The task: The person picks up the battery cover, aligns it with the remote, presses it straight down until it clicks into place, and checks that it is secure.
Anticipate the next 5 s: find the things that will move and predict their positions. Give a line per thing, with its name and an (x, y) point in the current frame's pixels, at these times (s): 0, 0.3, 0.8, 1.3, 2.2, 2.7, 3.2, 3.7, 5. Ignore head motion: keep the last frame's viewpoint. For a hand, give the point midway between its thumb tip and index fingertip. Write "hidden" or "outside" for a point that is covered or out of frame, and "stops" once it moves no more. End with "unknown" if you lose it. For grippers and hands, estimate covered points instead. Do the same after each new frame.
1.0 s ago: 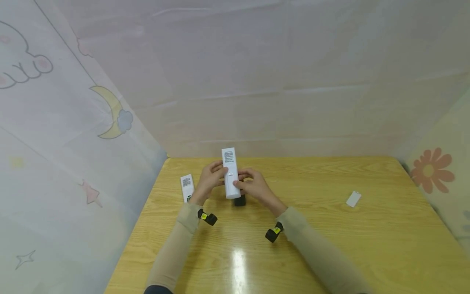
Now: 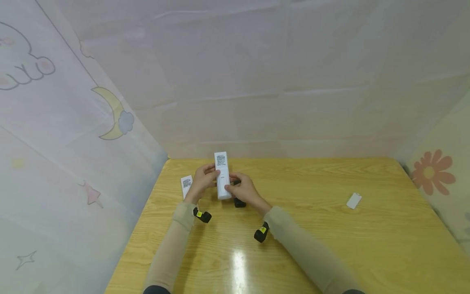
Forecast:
white remote control: (222, 176) (220, 177) (217, 183) (215, 188) (213, 191) stops
white remote control: (187, 187) (187, 187) (187, 187) (187, 187) (187, 187) (187, 187) (187, 187) (187, 187) (195, 198)
left hand: (222, 167) (221, 170) (218, 177) (216, 182) (214, 185) (213, 186) (210, 181) (202, 179) (189, 186)
right hand: (231, 181) (229, 184) (226, 189) (222, 195) (224, 199) (223, 197) (223, 192) (234, 187) (275, 173)

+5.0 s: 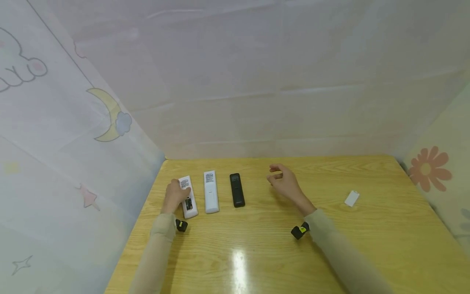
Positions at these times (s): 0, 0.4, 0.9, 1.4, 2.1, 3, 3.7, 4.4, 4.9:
white remote control: (188, 197) (187, 197) (188, 196) (188, 195) (186, 195) (186, 192) (188, 194) (189, 192) (190, 187)
left hand: (186, 186) (187, 187) (188, 189) (187, 188) (187, 189) (187, 188) (189, 188) (192, 182) (196, 176)
right hand: (273, 172) (285, 168) (303, 167) (318, 170) (337, 176) (354, 188) (359, 196) (360, 194) (360, 185)

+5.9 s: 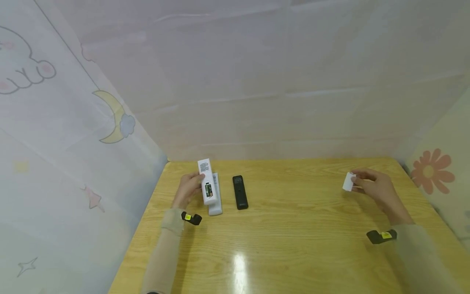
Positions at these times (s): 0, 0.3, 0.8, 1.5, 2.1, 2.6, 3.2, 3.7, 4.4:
white remote control: (207, 181) (210, 180) (214, 178) (220, 175) (224, 175) (225, 174) (228, 173) (231, 173) (236, 175)
white battery cover: (349, 181) (347, 181) (345, 179) (338, 176) (332, 173) (330, 171) (325, 170) (322, 168) (317, 169)
left hand: (207, 174) (209, 173) (213, 171) (220, 168) (224, 167) (225, 166) (228, 165) (230, 165) (236, 166)
right hand: (356, 176) (356, 175) (354, 173) (348, 170) (341, 167) (338, 164) (335, 162) (331, 161) (326, 161)

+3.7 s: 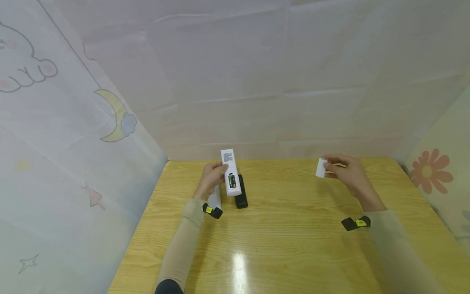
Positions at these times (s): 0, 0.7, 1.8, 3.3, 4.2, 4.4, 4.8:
white remote control: (231, 172) (236, 174) (245, 173) (260, 171) stops
white battery cover: (321, 167) (316, 168) (311, 168) (300, 162) (290, 165) stops
left hand: (230, 164) (236, 166) (245, 164) (261, 162) stops
right hand: (330, 161) (325, 161) (320, 160) (307, 155) (297, 157) (296, 158) (293, 158)

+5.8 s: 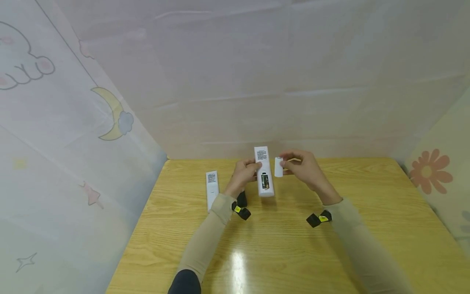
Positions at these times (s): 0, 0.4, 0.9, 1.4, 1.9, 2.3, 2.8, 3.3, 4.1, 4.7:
white battery cover: (279, 167) (277, 168) (275, 170) (274, 173) (271, 177) (270, 179) stops
right hand: (286, 160) (284, 161) (283, 163) (280, 166) (278, 169) (277, 171) stops

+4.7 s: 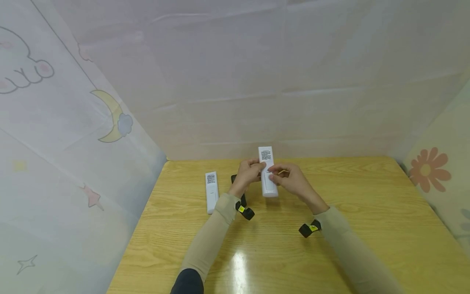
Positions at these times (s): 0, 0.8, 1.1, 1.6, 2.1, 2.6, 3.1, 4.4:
white remote control: (268, 171) (267, 172) (267, 171) (267, 171) (266, 171) (265, 172) (262, 172) (244, 173)
white battery cover: (269, 181) (269, 182) (269, 182) (268, 182) (268, 182) (267, 183) (264, 182) (246, 183)
left hand: (269, 162) (268, 161) (268, 161) (268, 160) (268, 161) (267, 162) (264, 161) (243, 165)
right hand: (274, 175) (276, 172) (276, 171) (274, 172) (274, 173) (273, 174) (270, 173) (253, 174)

